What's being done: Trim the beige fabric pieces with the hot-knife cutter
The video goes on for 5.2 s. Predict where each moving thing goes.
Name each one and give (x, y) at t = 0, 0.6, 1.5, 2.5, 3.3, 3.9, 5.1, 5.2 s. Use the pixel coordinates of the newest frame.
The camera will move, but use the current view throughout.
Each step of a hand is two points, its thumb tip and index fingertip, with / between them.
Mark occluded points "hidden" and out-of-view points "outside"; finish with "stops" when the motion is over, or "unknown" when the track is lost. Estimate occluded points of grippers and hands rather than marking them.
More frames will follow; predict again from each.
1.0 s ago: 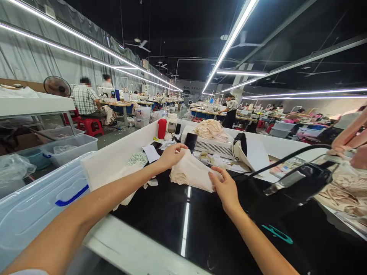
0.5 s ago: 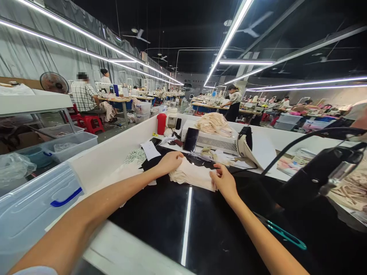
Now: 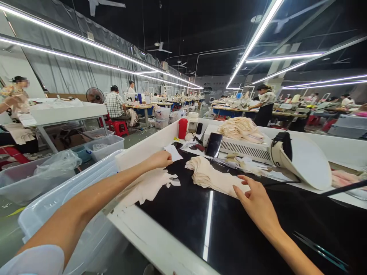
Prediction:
beige fabric piece: (150, 183) (152, 183) (187, 214) (192, 215) (203, 220) stops
left hand: (175, 163)/(173, 162) (156, 171)/(154, 171) (203, 196)/(196, 191) (202, 193)/(200, 199) (226, 266)/(229, 251) (225, 264)/(230, 254) (235, 263)/(229, 269) (237, 263)/(231, 268)
right hand: (236, 185)/(237, 177) (213, 197)/(211, 192) (194, 214)/(199, 224) (192, 228)/(203, 241) (266, 224)/(240, 207) (266, 245)/(237, 225) (330, 242)/(354, 239) (326, 245)/(347, 240)

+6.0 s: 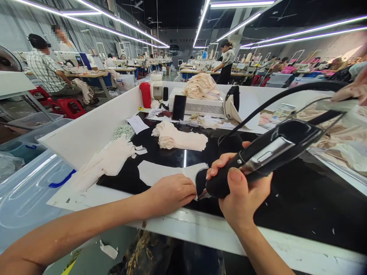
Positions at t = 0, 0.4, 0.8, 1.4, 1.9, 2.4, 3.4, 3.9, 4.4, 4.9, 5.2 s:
beige fabric piece: (171, 176) (171, 176) (171, 175) (170, 175) (170, 175) (170, 175) (170, 175) (170, 175) (171, 176) (168, 188) (167, 188)
black hot-knife cutter: (261, 156) (261, 156) (260, 156) (257, 155) (256, 154) (257, 154) (251, 153) (248, 153) (250, 157) (291, 143) (277, 140)
left hand: (195, 196)/(193, 198) (196, 193)/(192, 195) (193, 194)/(195, 197) (192, 200)/(195, 199) (192, 202)/(196, 200) (192, 201)/(196, 200) (193, 200)/(196, 199) (192, 201)/(195, 199) (191, 201)/(195, 198) (194, 209)/(196, 206) (205, 198)/(207, 192)
right hand: (226, 165)/(241, 155) (226, 165)/(242, 155) (227, 165)/(242, 153) (227, 163)/(243, 149) (227, 163)/(243, 148) (227, 162)/(244, 149) (227, 160)/(242, 147) (226, 159)/(240, 146) (223, 164)/(238, 152) (259, 144)/(272, 147) (246, 144)/(256, 147)

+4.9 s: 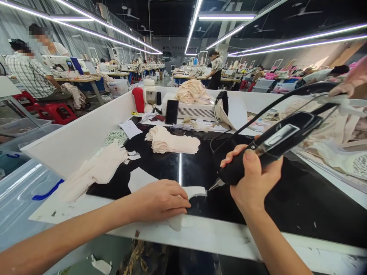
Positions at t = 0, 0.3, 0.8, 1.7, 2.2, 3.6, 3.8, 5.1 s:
black hot-knife cutter: (268, 147) (254, 145) (253, 145) (251, 145) (252, 147) (256, 146) (256, 148) (246, 144)
left hand: (187, 213)/(190, 210) (199, 201)/(201, 195) (197, 198)/(201, 191) (198, 196)/(201, 191) (198, 195)/(201, 190) (195, 196)/(194, 197) (196, 196)/(194, 198) (194, 198)/(195, 203)
right hand: (244, 147)/(256, 149) (233, 147)/(242, 149) (231, 147)/(241, 150) (230, 148)/(239, 149) (232, 150)/(239, 150) (233, 150)/(249, 142) (234, 152)/(250, 141) (224, 147)/(236, 141)

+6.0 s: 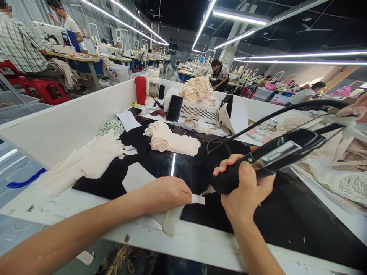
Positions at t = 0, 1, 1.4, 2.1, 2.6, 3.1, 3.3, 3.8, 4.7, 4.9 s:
beige fabric piece: (159, 192) (159, 193) (160, 193) (161, 191) (166, 185) stops
black hot-knife cutter: (265, 158) (274, 167) (275, 169) (270, 166) (283, 179) (284, 182) (283, 181) (284, 182) (284, 173) (270, 165)
left hand: (189, 201)/(188, 206) (188, 200)/(188, 206) (189, 200)/(190, 203) (169, 201)/(178, 200) (176, 191)/(187, 196) (175, 191)/(182, 199) (174, 193)/(182, 200) (183, 224)/(184, 201) (183, 232)/(191, 205) (184, 232)/(192, 205)
right hand: (240, 159)/(254, 153) (248, 168)/(258, 157) (245, 167)/(259, 158) (243, 164)/(252, 165) (246, 178)/(258, 177) (246, 182)/(260, 182) (243, 181)/(258, 181) (245, 182)/(260, 179) (250, 173)/(265, 161) (241, 164)/(254, 156)

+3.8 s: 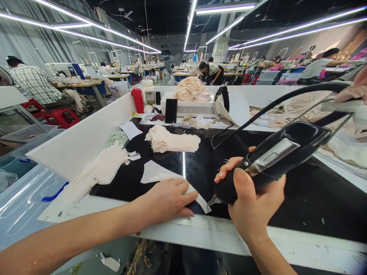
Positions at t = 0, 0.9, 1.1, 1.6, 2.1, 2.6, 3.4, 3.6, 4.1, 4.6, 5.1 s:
beige fabric piece: (172, 182) (173, 182) (174, 182) (174, 182) (174, 182) (173, 181) (172, 180) (172, 180) (172, 180) (174, 181) (175, 191)
black hot-knife cutter: (268, 160) (266, 151) (253, 147) (245, 144) (231, 140) (233, 144) (228, 139) (227, 138) (229, 140) (227, 137) (257, 143)
left hand: (192, 218)/(191, 197) (193, 227)/(198, 199) (194, 226)/(199, 200) (195, 227)/(199, 200) (195, 228)/(200, 201) (191, 217)/(194, 196) (189, 221)/(192, 199) (189, 221)/(192, 198) (189, 220)/(192, 198) (174, 188)/(179, 185) (180, 194)/(176, 204)
right hand: (232, 166)/(250, 162) (234, 157)/(251, 145) (226, 150)/(242, 141) (219, 148)/(234, 140) (210, 144)/(223, 140) (208, 148)/(223, 142) (206, 144)/(220, 140) (205, 143)/(219, 140) (208, 145)/(222, 138) (206, 139)/(219, 138) (233, 148)/(244, 140)

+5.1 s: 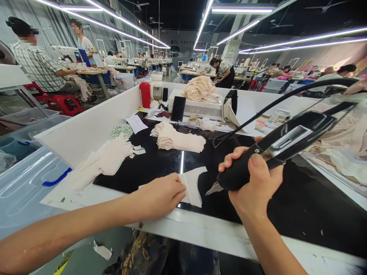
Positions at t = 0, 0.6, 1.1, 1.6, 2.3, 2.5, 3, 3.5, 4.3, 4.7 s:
black hot-knife cutter: (273, 149) (278, 163) (278, 159) (273, 161) (277, 167) (276, 167) (276, 166) (272, 165) (259, 152) (261, 149)
left hand: (183, 192)/(177, 201) (197, 209)/(198, 215) (194, 204)/(198, 208) (195, 210)/(199, 211) (193, 211)/(196, 205) (193, 212)/(197, 205) (193, 213)/(198, 204) stops
right hand: (248, 151)/(257, 145) (245, 168)/(254, 155) (244, 163)/(256, 151) (240, 167)/(252, 153) (241, 172)/(255, 156) (242, 171)/(255, 156) (242, 172)/(255, 156) (242, 172)/(255, 156) (234, 158)/(246, 146) (232, 152)/(246, 145)

